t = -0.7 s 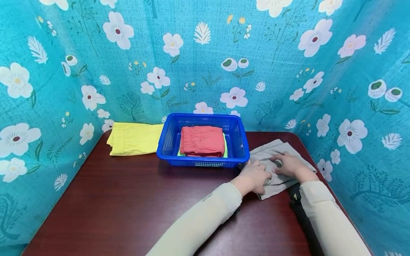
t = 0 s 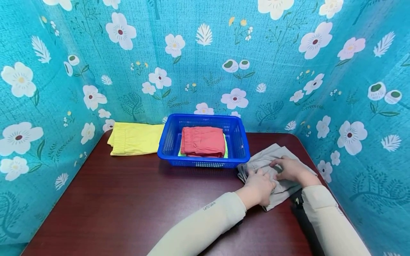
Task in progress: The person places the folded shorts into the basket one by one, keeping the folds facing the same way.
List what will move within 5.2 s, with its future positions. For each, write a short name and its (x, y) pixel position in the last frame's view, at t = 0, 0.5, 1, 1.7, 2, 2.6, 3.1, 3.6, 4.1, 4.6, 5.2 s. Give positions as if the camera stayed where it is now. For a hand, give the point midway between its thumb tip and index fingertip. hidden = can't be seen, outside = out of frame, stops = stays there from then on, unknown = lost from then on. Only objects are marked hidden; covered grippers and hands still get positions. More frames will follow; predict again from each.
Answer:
folded grey shorts: (275, 175) (274, 178) (268, 181) (263, 183) (260, 185) (256, 187) (253, 188) (250, 190) (247, 192) (241, 193) (232, 194)
left hand: (277, 195) (275, 198) (270, 200) (263, 200) (258, 200) (252, 202) (247, 203) (242, 204) (237, 205) (230, 207) (220, 207)
right hand: (276, 173) (274, 176) (269, 179) (267, 181) (265, 183) (262, 184) (259, 186) (256, 188) (252, 190) (246, 192) (239, 194)

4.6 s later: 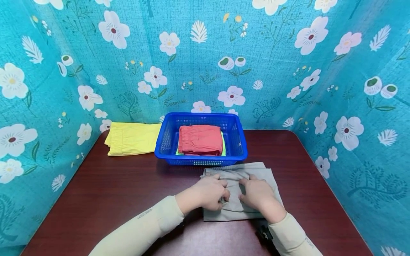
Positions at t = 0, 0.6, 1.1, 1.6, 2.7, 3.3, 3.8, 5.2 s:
folded grey shorts: (238, 191) (230, 192) (223, 192) (218, 193) stops
left hand: (227, 205) (218, 205) (210, 204) (205, 204) (201, 196) (198, 182) (190, 178) (192, 180)
right hand: (244, 190) (237, 192) (230, 194) (228, 195) (227, 194) (238, 187) (250, 188) (252, 186)

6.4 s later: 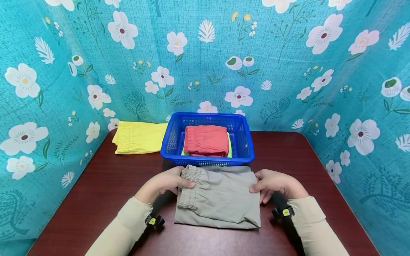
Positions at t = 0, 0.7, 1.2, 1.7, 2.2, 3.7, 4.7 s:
folded grey shorts: (220, 196) (220, 195) (221, 195) (220, 195) (218, 191) (211, 145) (207, 131)
left hand: (198, 182) (194, 179) (193, 179) (192, 179) (189, 174) (185, 128) (182, 116)
right hand: (256, 189) (256, 187) (256, 186) (256, 185) (257, 182) (249, 136) (241, 121)

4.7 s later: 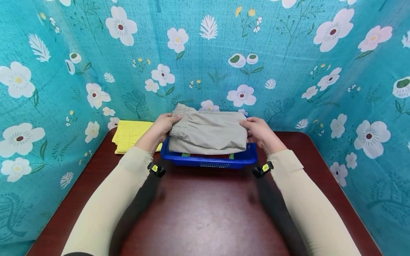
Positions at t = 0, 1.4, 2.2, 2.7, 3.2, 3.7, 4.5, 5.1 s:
folded grey shorts: (209, 132) (209, 138) stops
left hand: (183, 115) (183, 120) (183, 122) (183, 124) (184, 128) (187, 133) (188, 134) (189, 124)
right hand: (244, 121) (242, 126) (241, 134) (240, 136) (240, 141) (238, 145) (237, 142) (235, 140)

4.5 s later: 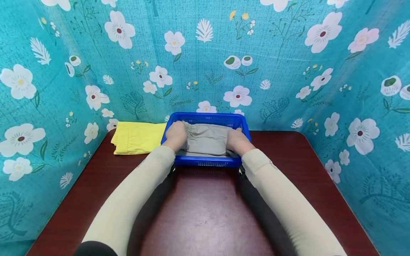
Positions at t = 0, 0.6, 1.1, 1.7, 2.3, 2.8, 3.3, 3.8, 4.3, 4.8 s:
left hand: (186, 134) (186, 124) (186, 128) (189, 130) (187, 135) (169, 133) (154, 135) (142, 137) (141, 135) (144, 138)
right hand: (233, 141) (231, 140) (229, 141) (227, 139) (223, 140) (220, 143) (215, 146) (202, 152) (183, 163) (171, 173)

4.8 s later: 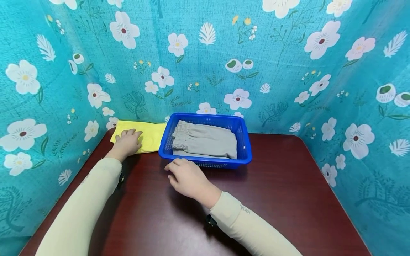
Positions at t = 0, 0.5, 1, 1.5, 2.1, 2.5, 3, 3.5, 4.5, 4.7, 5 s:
folded yellow shorts: (142, 137) (142, 137) (142, 138) (139, 142) (137, 148) (136, 150) (136, 153) (136, 156) (138, 162) (137, 164) (137, 168)
left hand: (144, 138) (144, 142) (144, 145) (140, 149) (135, 155) (133, 157) (130, 158) (130, 160) (129, 163) (129, 165) (129, 170)
right hand: (171, 173) (167, 177) (166, 180) (164, 182) (161, 183) (160, 184) (153, 179) (151, 176) (153, 185) (153, 187) (155, 189)

